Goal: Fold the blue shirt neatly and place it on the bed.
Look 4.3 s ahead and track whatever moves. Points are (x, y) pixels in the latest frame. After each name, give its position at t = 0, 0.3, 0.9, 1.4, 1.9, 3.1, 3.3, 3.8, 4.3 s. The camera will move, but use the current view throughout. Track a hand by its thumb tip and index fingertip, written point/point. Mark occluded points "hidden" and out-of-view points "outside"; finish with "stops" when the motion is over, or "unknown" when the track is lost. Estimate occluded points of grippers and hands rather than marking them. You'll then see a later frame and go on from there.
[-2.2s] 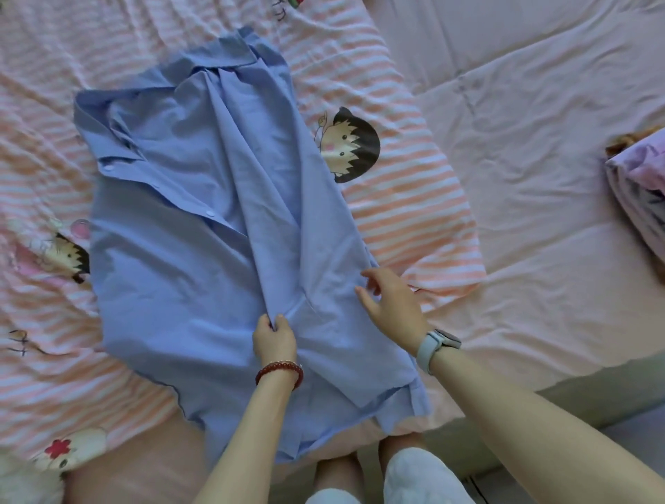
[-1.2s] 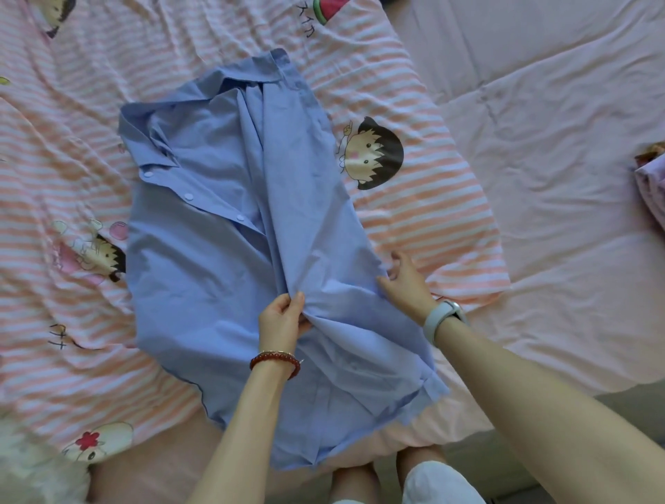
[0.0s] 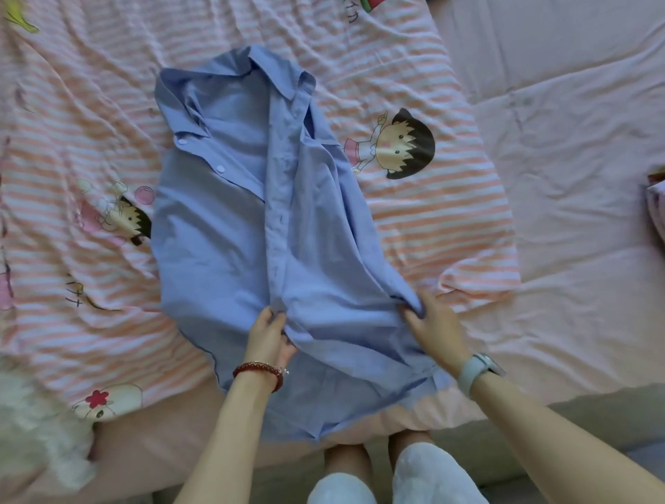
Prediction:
light blue button-up shirt: (279, 249) (281, 252) (282, 253) (294, 268) (350, 196) (365, 173) (382, 167) (303, 254) (307, 243)
left hand: (287, 317)/(291, 305) (258, 326)/(265, 325) (301, 367)/(295, 365) (376, 260)/(364, 237) (445, 141)/(446, 96) (503, 119)/(485, 119) (375, 114)/(389, 112) (152, 308)/(161, 309) (196, 295)/(201, 286)
right hand: (403, 304)/(410, 312) (476, 291)/(476, 299) (446, 321)/(450, 325) (592, 222)/(583, 226) (618, 136)/(637, 115) (635, 88)/(627, 89) (555, 22)/(535, 34) (261, 260)/(260, 248) (257, 235)/(261, 240)

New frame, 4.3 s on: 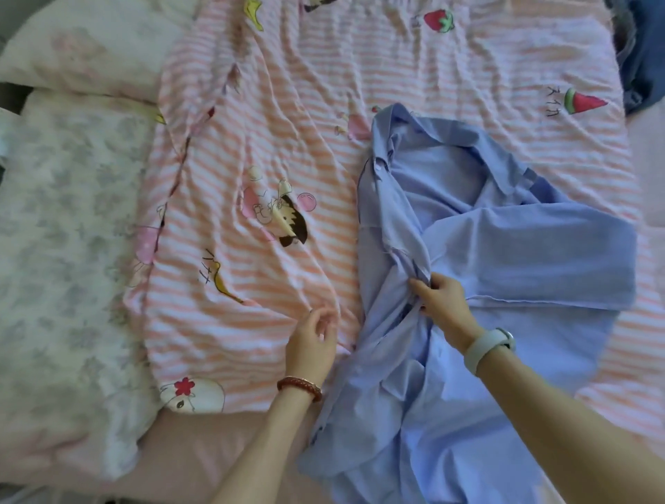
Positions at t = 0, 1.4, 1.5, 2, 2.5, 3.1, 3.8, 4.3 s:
light blue button-up shirt: (468, 312) (419, 322) (407, 335) (414, 315) (412, 329) (443, 345) (450, 332) (471, 336)
left hand: (331, 320)/(337, 313) (136, 355)/(125, 358) (141, 356)/(127, 347) (238, 389)/(231, 367) (229, 400)/(244, 399) (318, 396)/(310, 370) (337, 370)/(317, 336) (426, 242)/(414, 251)
right hand: (409, 282)/(414, 289) (283, 349)/(266, 334) (261, 323)/(246, 319) (291, 359)/(290, 369) (270, 391)/(272, 385) (447, 306)/(437, 309) (472, 380)/(484, 391) (593, 282)/(585, 291)

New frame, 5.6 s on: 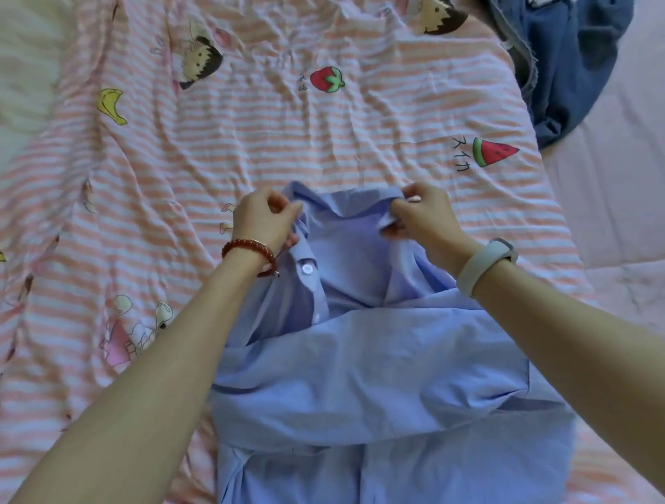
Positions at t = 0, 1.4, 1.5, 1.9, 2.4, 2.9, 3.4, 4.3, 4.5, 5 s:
light blue button-up shirt: (379, 395) (385, 495) outside outside outside outside (370, 428) (379, 474) (370, 475) (369, 461)
left hand: (295, 202)/(287, 210) (315, 364)/(309, 331) (314, 434)/(322, 403) outside (242, 416)/(237, 374) (272, 418)/(258, 366) (225, 278)/(214, 265) outside (226, 429)/(187, 422) (174, 418)/(149, 411)
right hand: (396, 210)/(390, 211) (433, 356)/(423, 344) (441, 419)/(427, 413) outside (537, 403)/(540, 359) (525, 378)/(519, 353) (605, 270)/(599, 262) outside (462, 488)/(455, 435) (497, 404)/(498, 363)

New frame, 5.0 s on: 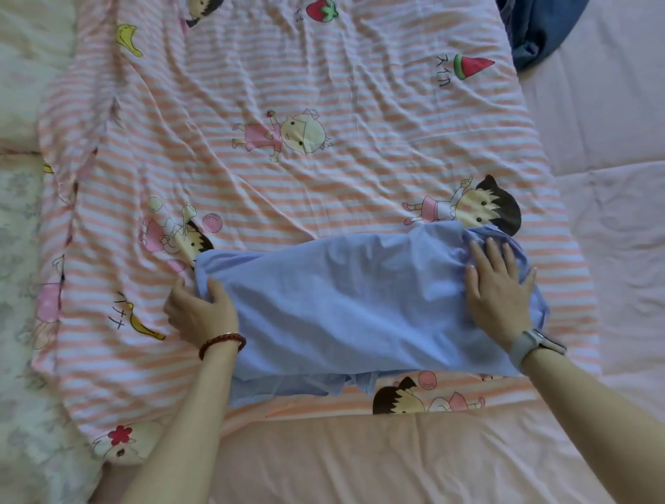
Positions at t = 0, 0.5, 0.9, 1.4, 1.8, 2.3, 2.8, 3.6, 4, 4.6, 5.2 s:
light blue button-up shirt: (364, 310) (358, 310) (352, 309) (347, 306) (347, 305) (300, 317) (271, 330) (263, 328) (266, 331) (273, 319) (267, 314)
left hand: (206, 280)/(185, 280) (350, 342)/(325, 308) (413, 321)/(397, 271) (421, 294)/(408, 246) (409, 306)/(395, 265) (236, 291)/(259, 288) (237, 302)/(204, 303) (187, 287)/(184, 286) (211, 344)/(211, 353) (264, 263)/(270, 256) (253, 268)/(261, 263)
right hand: (467, 263)/(471, 239) (451, 314)/(457, 284) (490, 279)/(523, 270) (453, 284)/(480, 285) (458, 285)/(475, 279) (278, 304)/(284, 259) (320, 316)/(320, 299) (286, 338)/(286, 303) (284, 338)/(291, 304) (289, 310)/(277, 311) (285, 299)/(280, 298)

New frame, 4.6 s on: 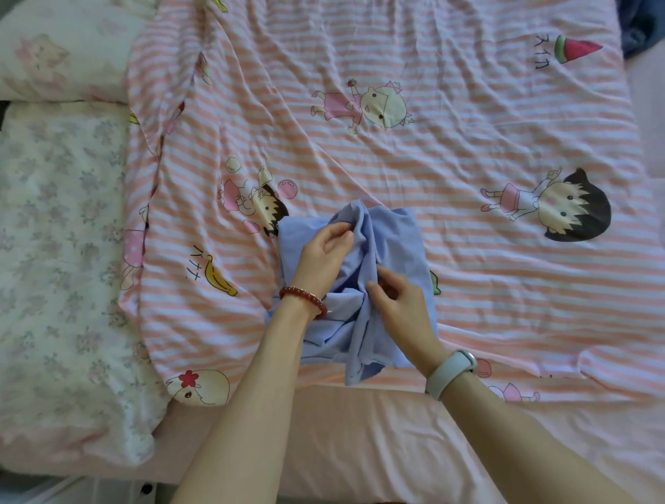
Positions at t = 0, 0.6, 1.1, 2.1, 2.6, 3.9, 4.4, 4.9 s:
light blue button-up shirt: (353, 289) (354, 283) (344, 281) (340, 290) (341, 290) (343, 296) (338, 303) (329, 301)
left hand: (351, 232)/(356, 227) (339, 237)/(345, 233) (331, 239)/(328, 218) (329, 283)/(310, 254) (318, 286)/(297, 260) (292, 339)/(284, 335) (265, 360)/(271, 372) (235, 349)/(225, 349)
right hand: (368, 282)/(357, 281) (381, 269)/(371, 268) (325, 318)/(302, 310) (353, 275)/(349, 240) (380, 261)/(376, 231) (330, 313)/(342, 292) (339, 298)/(351, 315) (363, 284)/(363, 310)

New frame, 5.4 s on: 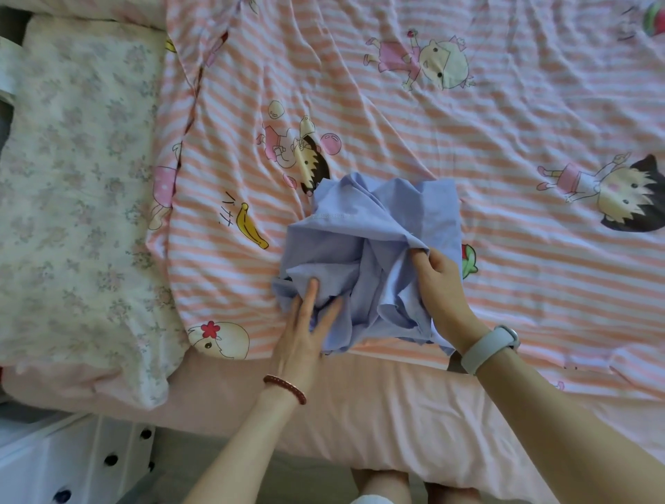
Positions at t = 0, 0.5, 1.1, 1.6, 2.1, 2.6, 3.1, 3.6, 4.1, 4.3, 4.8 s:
light blue button-up shirt: (372, 262) (370, 261) (366, 266) (365, 265) (373, 261) (376, 262) (375, 262) (396, 279) outside outside outside
left hand: (320, 340)/(340, 291) (286, 297)/(294, 287) (293, 290)/(284, 300) (306, 295)/(271, 288) (332, 291)/(326, 285) (341, 269)/(298, 233) (341, 249)/(287, 242) (354, 246)/(352, 246) (589, 429)/(583, 424) outside unknown
right hand: (415, 244)/(413, 265) (416, 246)/(410, 272) (336, 286)/(320, 286) (346, 298)/(331, 277) (366, 273)/(366, 285) (353, 319)/(324, 306) (437, 256)/(456, 239) (440, 278)/(458, 252) outside outside unknown

